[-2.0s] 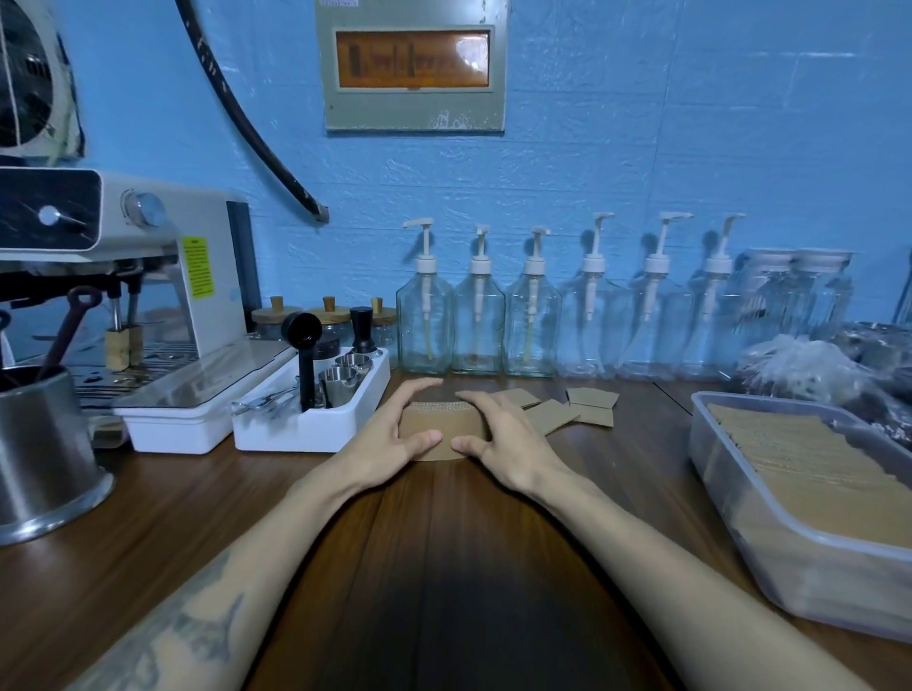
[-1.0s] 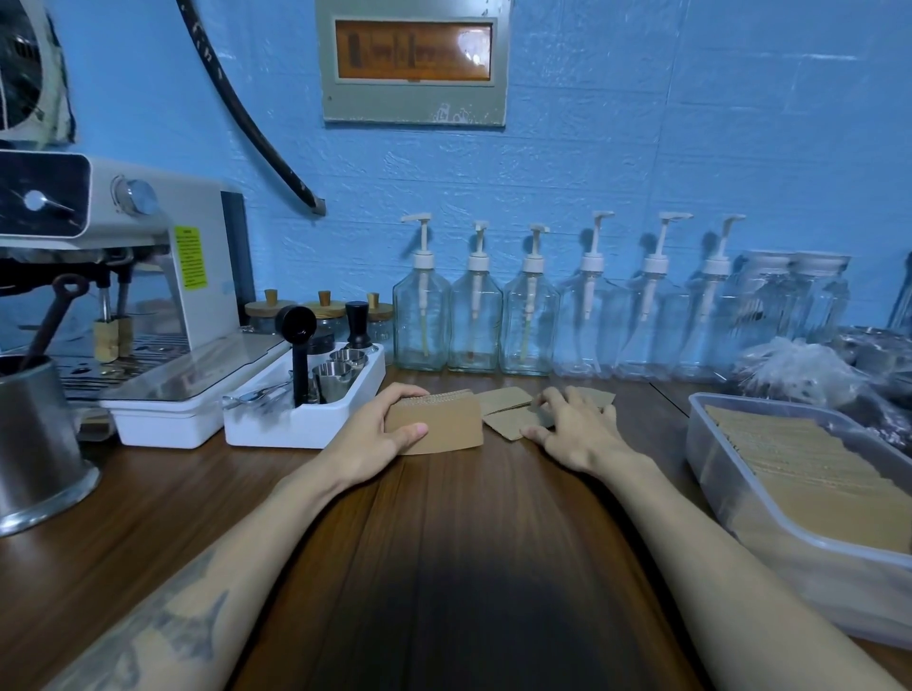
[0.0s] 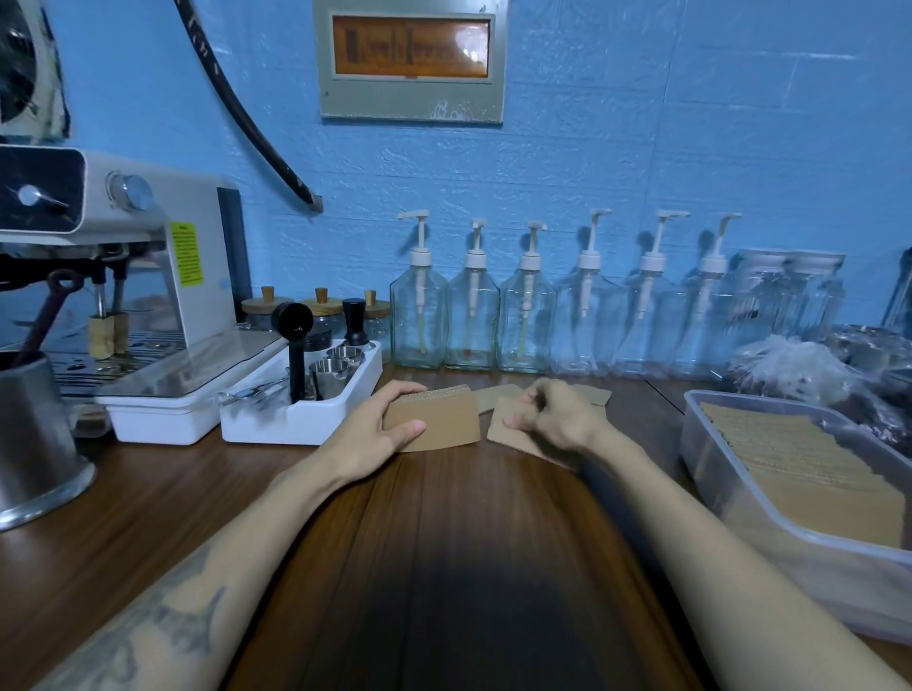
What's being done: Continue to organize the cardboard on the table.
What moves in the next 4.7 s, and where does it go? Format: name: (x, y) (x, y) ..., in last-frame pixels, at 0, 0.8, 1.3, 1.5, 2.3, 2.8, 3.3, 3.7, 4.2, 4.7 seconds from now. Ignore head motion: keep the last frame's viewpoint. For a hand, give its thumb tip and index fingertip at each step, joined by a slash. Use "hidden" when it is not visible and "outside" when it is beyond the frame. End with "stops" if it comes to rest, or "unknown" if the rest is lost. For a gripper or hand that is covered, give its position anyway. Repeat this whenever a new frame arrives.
brown cardboard sleeve: (524, 432) (464, 428) hidden hidden hidden hidden hidden hidden hidden hidden
brown cardboard sleeve: (494, 396) (494, 396) (494, 396) (494, 396) (494, 396) (483, 380) (517, 409) (511, 411) (447, 419) hidden
left hand: (422, 420)/(426, 390) (448, 433)/(436, 391) (441, 425)/(430, 375) (440, 426)/(439, 390) (419, 414)/(405, 387) (417, 410)/(402, 392) (418, 416)/(415, 379) (419, 406)/(427, 378) (428, 395)/(435, 381) (442, 423)/(443, 382)
right hand: (503, 419)/(524, 408) (467, 426)/(489, 391) (460, 424)/(446, 383) (466, 422)/(446, 388) (506, 411)/(503, 386) (477, 404)/(470, 383) (500, 439)/(513, 397) (514, 393)/(500, 358) (474, 411)/(501, 404) (453, 430)/(452, 376)

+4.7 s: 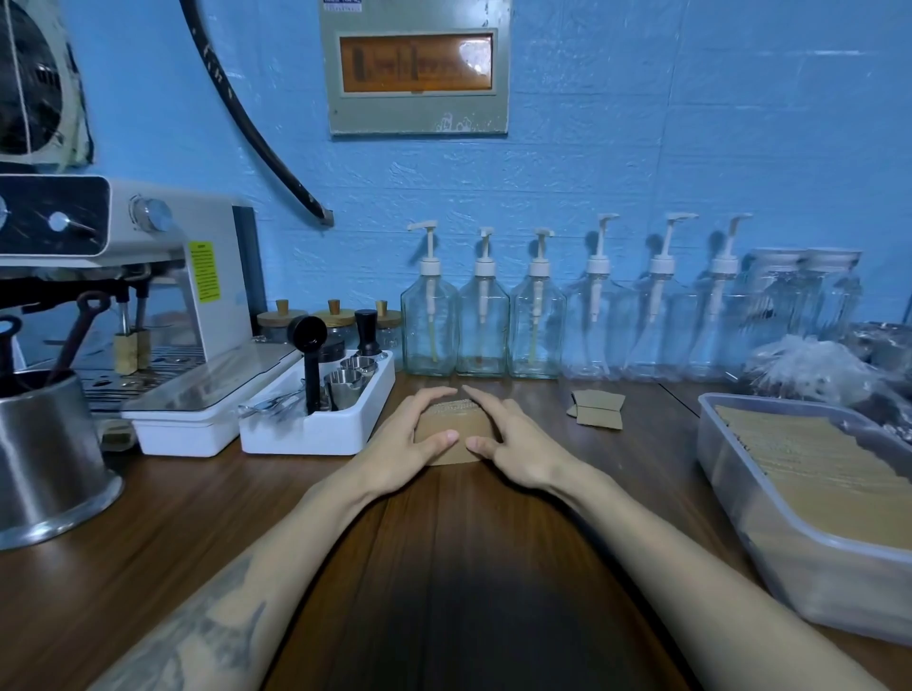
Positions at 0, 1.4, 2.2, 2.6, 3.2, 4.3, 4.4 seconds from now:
brown cardboard sleeve: (598, 417) (571, 418) (526, 411) (512, 399) hidden hidden hidden
brown cardboard sleeve: (598, 399) (598, 399) (598, 399) (598, 399) (598, 399) (560, 408) (551, 411)
left hand: (455, 431)/(455, 391) (450, 426)/(447, 397) (437, 422)/(431, 393) (437, 413)/(446, 386) (456, 436)/(455, 383) (444, 427)/(443, 393) (444, 427)/(443, 393)
right hand: (467, 438)/(464, 384) (556, 428)/(554, 432) (544, 399)/(533, 397) (527, 411)/(544, 349) (474, 431)/(474, 367) (517, 431)/(537, 430) (516, 435)/(537, 429)

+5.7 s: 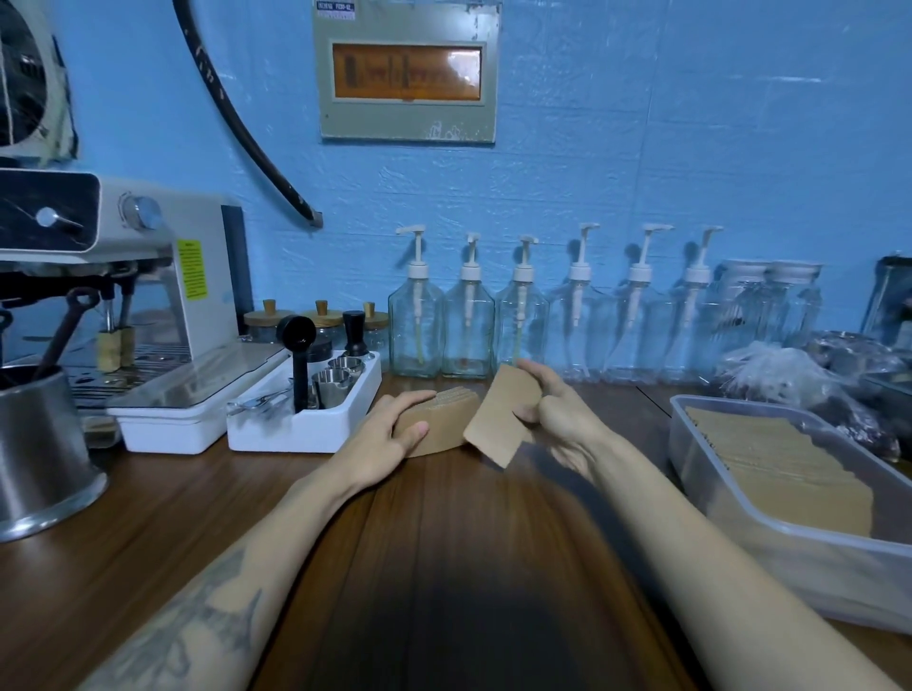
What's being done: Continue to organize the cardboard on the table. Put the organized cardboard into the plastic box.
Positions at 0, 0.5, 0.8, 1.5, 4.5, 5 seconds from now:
stack of brown cardboard sleeves: (439, 422) (447, 425) (444, 429) (494, 457) (606, 491) (604, 489)
brown cardboard sleeve: (502, 415) (451, 431) hidden hidden hidden hidden
left hand: (426, 422)/(436, 392) (440, 431)/(440, 392) (446, 435)/(441, 397) (496, 466)/(496, 428) (593, 501)/(587, 454) (594, 500)/(594, 451)
right hand: (520, 414)/(514, 362) (466, 434)/(493, 393) (456, 437)/(470, 380) (509, 473)/(518, 422) (813, 519)/(775, 508) (796, 511)/(770, 484)

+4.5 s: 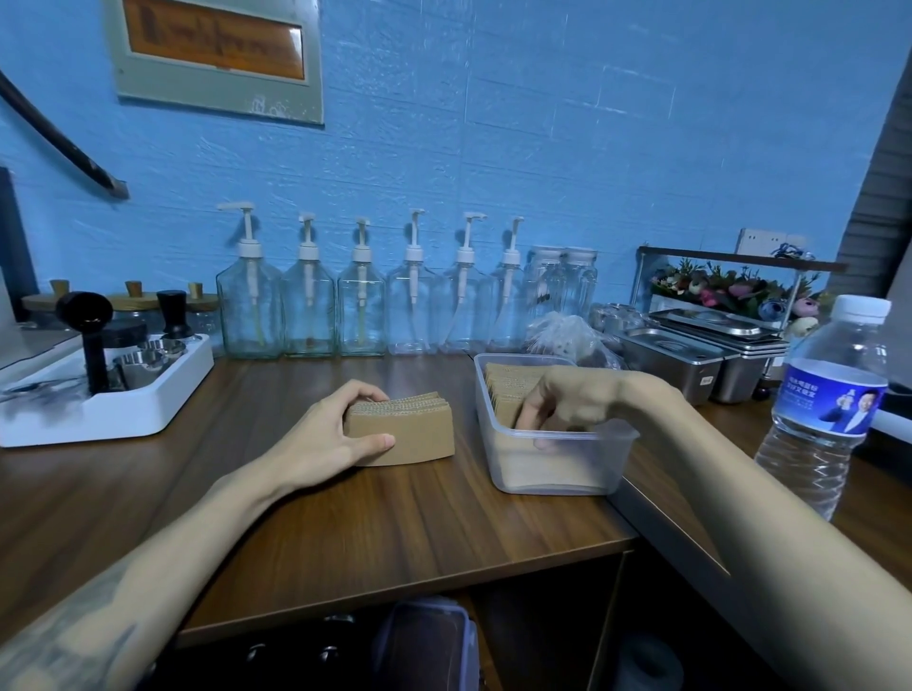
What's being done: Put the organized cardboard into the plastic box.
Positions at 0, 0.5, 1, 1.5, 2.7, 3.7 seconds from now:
stack of brown cardboard sleeves: (403, 430) (404, 430) (404, 430) (403, 431) (552, 377) (557, 424)
long row of brown cardboard sleeves: (524, 399) (528, 404) (526, 401) (521, 396) (548, 424) (553, 384)
left hand: (393, 439)/(388, 402) (395, 440)/(396, 400) (394, 440)/(396, 401) (393, 441)/(395, 403) (539, 387)/(535, 355) (540, 423)/(554, 400)
right hand: (544, 428)/(528, 427) (535, 424)/(521, 408) (531, 418)/(529, 394) (547, 420)/(522, 430) (575, 431)/(569, 392) (585, 373)/(576, 366)

